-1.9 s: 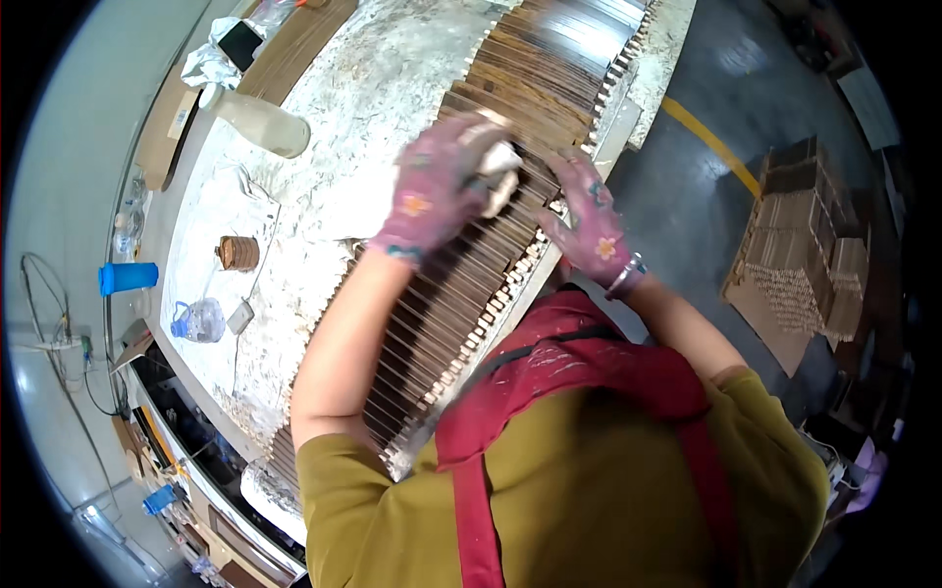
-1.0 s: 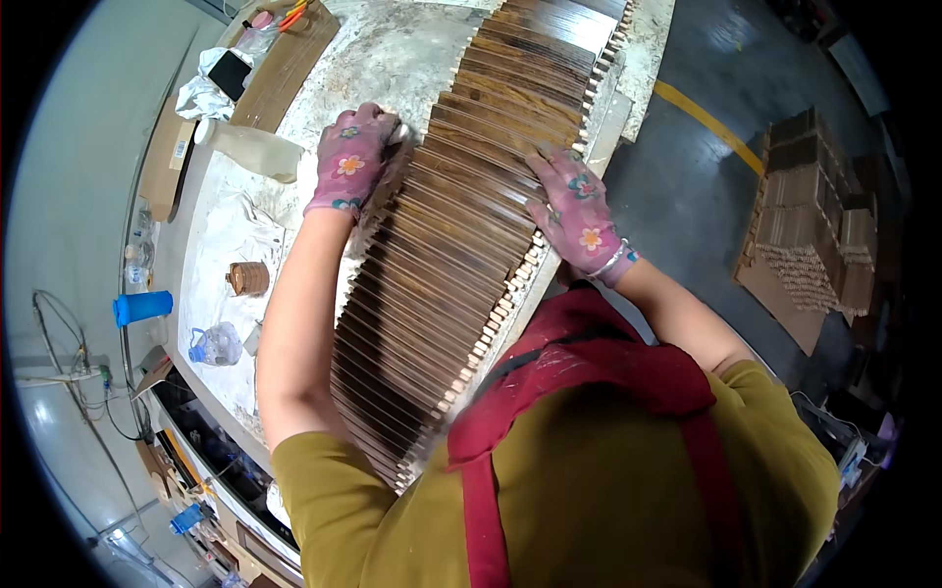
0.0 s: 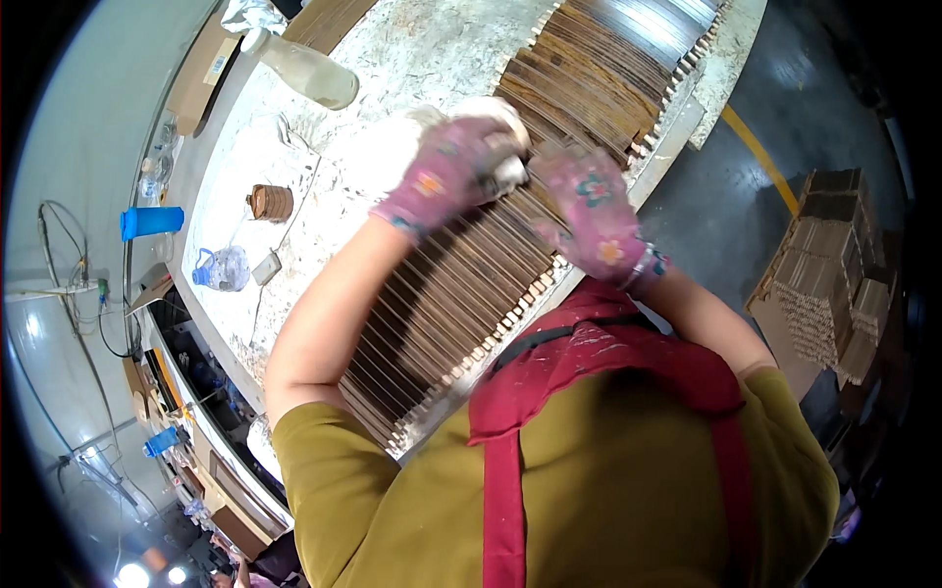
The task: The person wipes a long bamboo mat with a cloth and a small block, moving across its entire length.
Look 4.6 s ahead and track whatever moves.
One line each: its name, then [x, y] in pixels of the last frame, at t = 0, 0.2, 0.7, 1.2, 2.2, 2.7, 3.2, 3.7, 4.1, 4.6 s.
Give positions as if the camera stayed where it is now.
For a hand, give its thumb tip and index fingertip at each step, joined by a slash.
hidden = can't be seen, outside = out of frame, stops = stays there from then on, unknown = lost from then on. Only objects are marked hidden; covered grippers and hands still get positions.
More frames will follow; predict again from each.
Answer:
stained white cloth: [464, 129] [423, 134] [430, 139] [425, 129] [540, 35] [548, 25] [576, 10] [586, 6] outside outside
left hand: [481, 162]/[509, 135] [435, 138]/[450, 110] [447, 141]/[456, 118] [433, 117]/[435, 90] [573, 42]/[569, 17] [605, 51]/[612, 34] [633, 56]/[642, 41] [634, 53]/[638, 37] [589, 32]/[593, 19] [567, 13]/[570, 4]
right hand: [543, 217]/[544, 161] [539, 217]/[533, 165] [528, 232]/[524, 178] [540, 224]/[536, 165] [622, 140]/[639, 89] [633, 101]/[651, 60] [634, 86]/[662, 46] [653, 74]/[663, 41] stops

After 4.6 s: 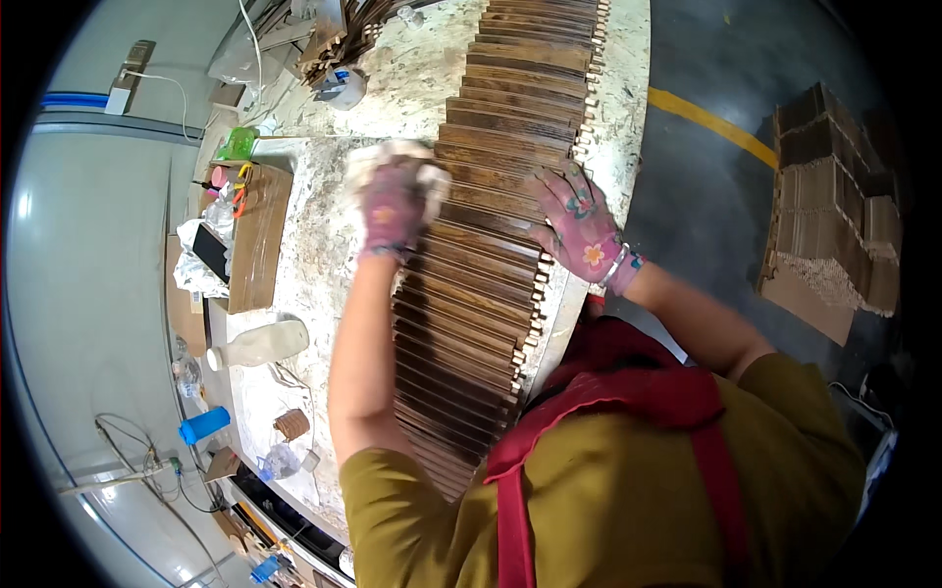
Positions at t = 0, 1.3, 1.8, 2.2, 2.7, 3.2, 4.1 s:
stained white cloth: [400, 169] [416, 117] [426, 120] [425, 90] [399, 112] [443, 96] [342, 47]
left hand: [434, 186]/[434, 170] [433, 128]/[426, 115] [426, 107]/[422, 99] [417, 66]/[408, 58] [396, 88]/[385, 75] [457, 88]/[450, 73] [320, 35]/[312, 23]
right hand: [538, 230]/[534, 180] [530, 205]/[523, 149] [543, 166]/[543, 112] [550, 151]/[549, 92] [557, 150]/[553, 91] [552, 155]/[551, 94] [578, 95]/[576, 36]

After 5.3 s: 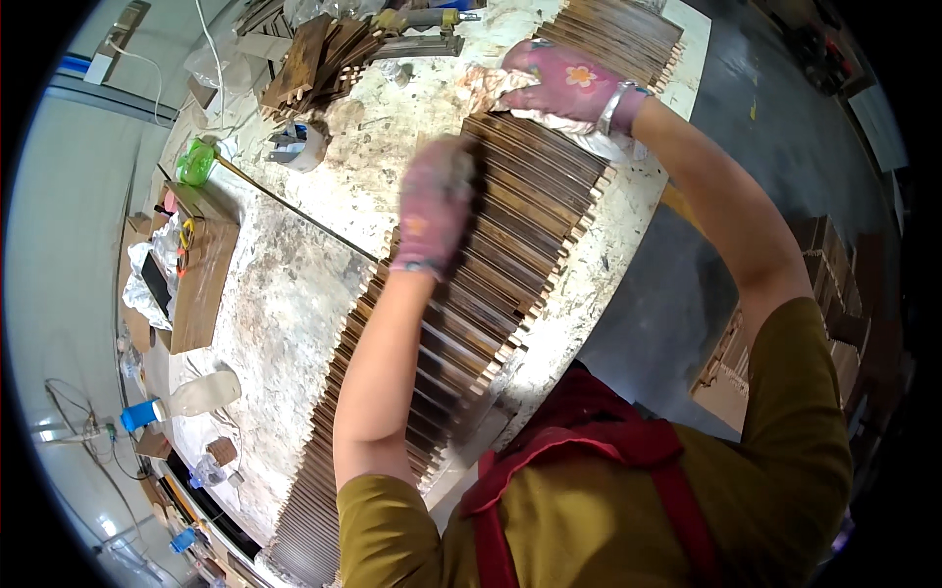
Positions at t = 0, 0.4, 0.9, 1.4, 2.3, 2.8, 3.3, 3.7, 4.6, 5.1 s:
stained white cloth: [523, 106] [535, 92] [630, 141] [546, 140] [684, 218] [604, 165] [688, 170] [542, 127] [695, 167] [641, 188]
left hand: [465, 156]/[461, 137] [485, 159]/[466, 122] [490, 155]/[459, 119] [496, 149]/[473, 125] [494, 144]/[461, 113] [488, 158]/[455, 124] [510, 157]/[486, 124] [550, 219]/[538, 173] [515, 149]/[456, 114] [501, 148]/[457, 118]
right hand: [499, 103]/[497, 68] [510, 134]/[478, 131] [648, 203]/[629, 197] [495, 129]/[473, 125] [650, 204]/[633, 204] [519, 144]/[500, 146] [646, 132]/[620, 130] [491, 115]/[471, 120] [686, 212]/[685, 206] [616, 155]/[610, 142]

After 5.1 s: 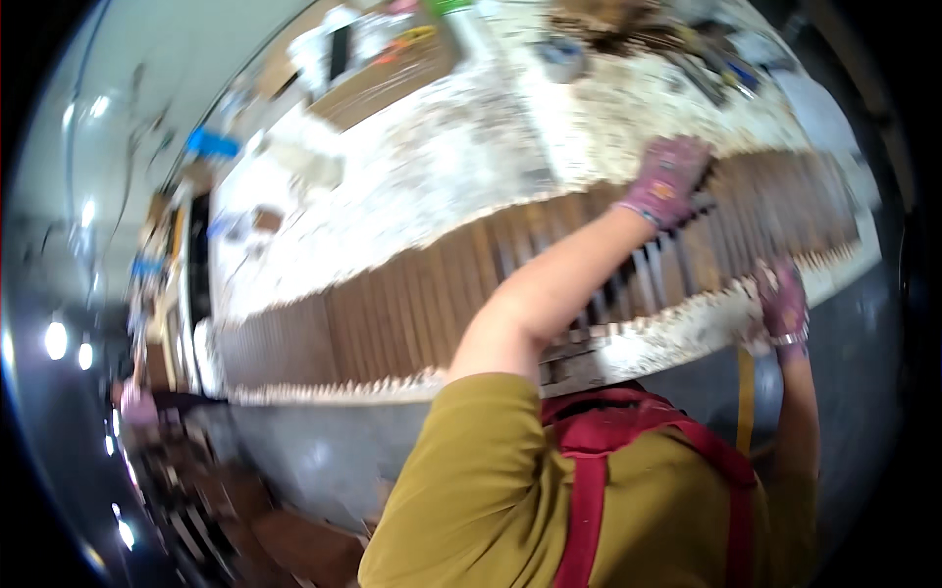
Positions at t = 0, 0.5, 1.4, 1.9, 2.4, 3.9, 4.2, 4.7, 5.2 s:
stained white cloth: [755, 312] [768, 311] [760, 318] [757, 318] [759, 328] [791, 313] stops
small gray block: [253, 250] [253, 250] hidden hidden [373, 167] [731, 163] [745, 183] [705, 142] [697, 138]
left hand: [706, 199]/[696, 153] [281, 243]/[279, 233] [272, 230]/[271, 231] [222, 281]/[228, 277] [355, 199]/[349, 161] [704, 137]/[737, 160] [717, 163]/[751, 180] [679, 110]/[715, 119] [675, 134]/[708, 124]
right hand: [759, 276]/[763, 263] [776, 261]/[784, 253] [767, 267]/[780, 267] [761, 265]/[777, 264] [741, 256]/[761, 246] [743, 254]/[757, 248] [743, 253]/[757, 248] [742, 251]/[756, 247] [734, 249]/[749, 244]

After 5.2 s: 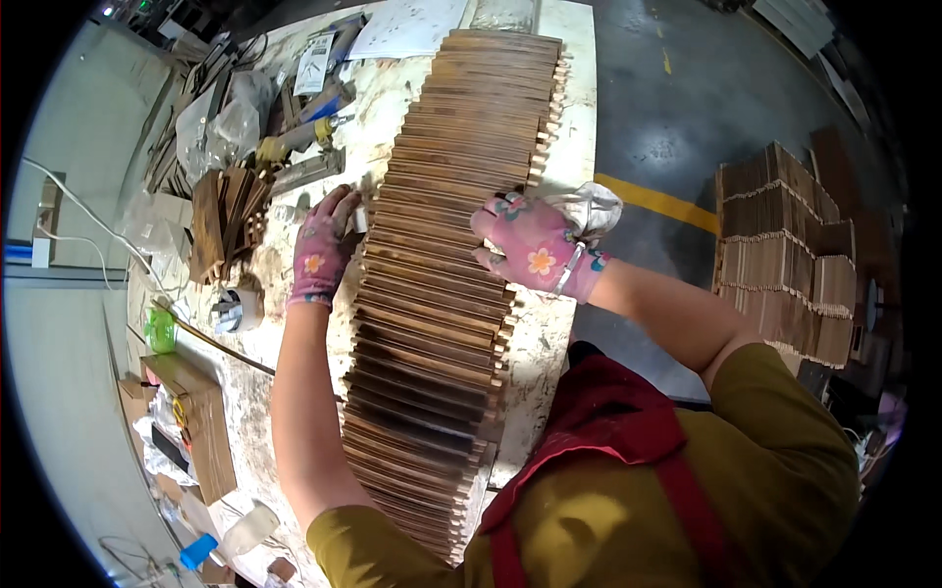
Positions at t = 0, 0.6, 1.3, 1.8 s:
stained white cloth: [584, 210] [589, 213] [604, 221] [603, 136]
small gray block: [359, 219] [244, 415] [284, 278] [446, 57]
left hand: [349, 236]/[354, 194] [255, 425]/[225, 401] [290, 290]/[266, 269] [424, 70]/[443, 42]
right hand: [480, 255]/[486, 230] [482, 253]/[489, 228] [574, 162]/[573, 154] [542, 100]/[537, 78]

